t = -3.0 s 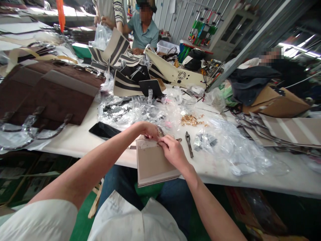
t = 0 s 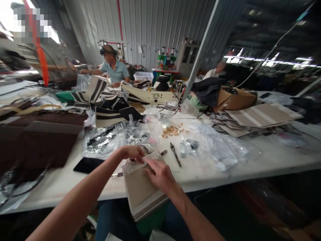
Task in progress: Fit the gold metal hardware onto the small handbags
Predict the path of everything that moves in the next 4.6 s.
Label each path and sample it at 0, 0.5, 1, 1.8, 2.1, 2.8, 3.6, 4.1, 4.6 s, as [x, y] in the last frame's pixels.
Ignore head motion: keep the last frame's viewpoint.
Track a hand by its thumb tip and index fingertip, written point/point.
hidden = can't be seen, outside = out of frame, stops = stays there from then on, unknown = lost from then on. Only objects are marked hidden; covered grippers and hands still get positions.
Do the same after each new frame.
small beige handbag: [144, 186] [149, 182] [149, 182] [146, 183] stops
dark metal hand tool: [176, 154] [178, 158] [162, 156] [150, 157] [150, 157] [149, 160] [154, 159] [145, 153] [151, 158]
right hand: [148, 167]/[146, 160] [170, 145]/[173, 145] [162, 142]/[164, 153] [147, 141]/[152, 154] [148, 142]/[153, 157] [146, 146]/[152, 159] [152, 144]/[157, 159] [137, 132]/[147, 144] [152, 143]/[158, 157]

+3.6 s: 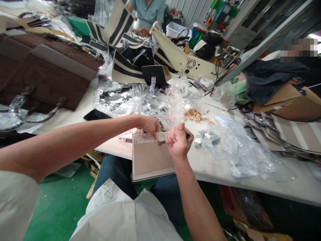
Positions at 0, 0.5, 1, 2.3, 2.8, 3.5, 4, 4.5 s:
dark metal hand tool: [174, 139] [162, 128] [170, 137] [164, 129] [162, 141] [161, 140] [160, 134] [164, 139]
right hand: [181, 121]/[177, 140] [161, 100]/[167, 118] [182, 120]/[178, 139] [164, 103]/[169, 123] [162, 128]/[164, 144] [166, 122]/[166, 141] [165, 110]/[169, 131] [178, 110]/[176, 131]

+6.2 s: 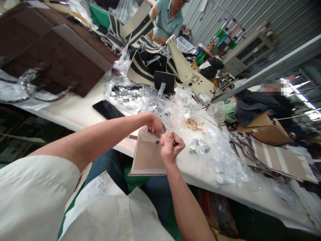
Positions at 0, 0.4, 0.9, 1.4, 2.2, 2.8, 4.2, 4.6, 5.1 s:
small beige handbag: [150, 154] [156, 156] [159, 155] [160, 158] [159, 160] [157, 151] [152, 153] [151, 152] [155, 155]
dark metal hand tool: [167, 143] [191, 144] [186, 135] stops
small metal lock plate: [157, 142] [158, 140] [161, 140] [162, 144] [161, 149] [160, 135] [157, 136] stops
left hand: [158, 141]/[157, 134] [161, 141]/[158, 135] [162, 132]/[165, 133] [146, 142]/[148, 136] [148, 148]/[143, 146] [146, 130]/[145, 128] [145, 128]/[146, 129] [145, 128]/[145, 129] [146, 128]/[148, 132]
right hand: [170, 130]/[167, 144] [195, 121]/[197, 134] [178, 141]/[175, 139] [179, 144]/[176, 143] [178, 146]/[176, 144] [175, 139]/[174, 137] [166, 115]/[164, 114] [168, 116]/[166, 117] [172, 113]/[169, 112]

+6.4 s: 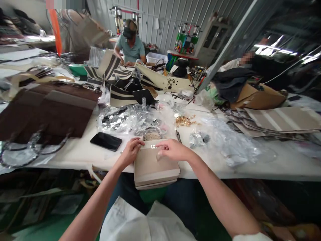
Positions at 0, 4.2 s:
right hand: [161, 150]/[157, 148] [138, 148]/[141, 148]

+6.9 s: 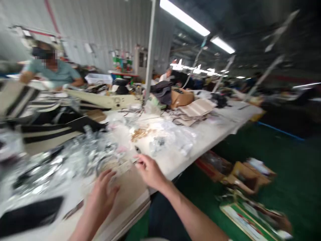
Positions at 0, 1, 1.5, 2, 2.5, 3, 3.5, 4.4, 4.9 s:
small beige handbag: [118, 197] [130, 180] [133, 175] [131, 179] [119, 202] stops
left hand: [122, 179]/[122, 170] [123, 170]/[122, 167] unknown
right hand: [137, 166]/[131, 163] [125, 172]/[129, 169] [125, 170]/[129, 169] [125, 169]/[127, 168] [127, 169]/[125, 166] [126, 169]/[123, 170] [126, 170]/[124, 171] [128, 172]/[124, 171] [134, 151]/[136, 149]

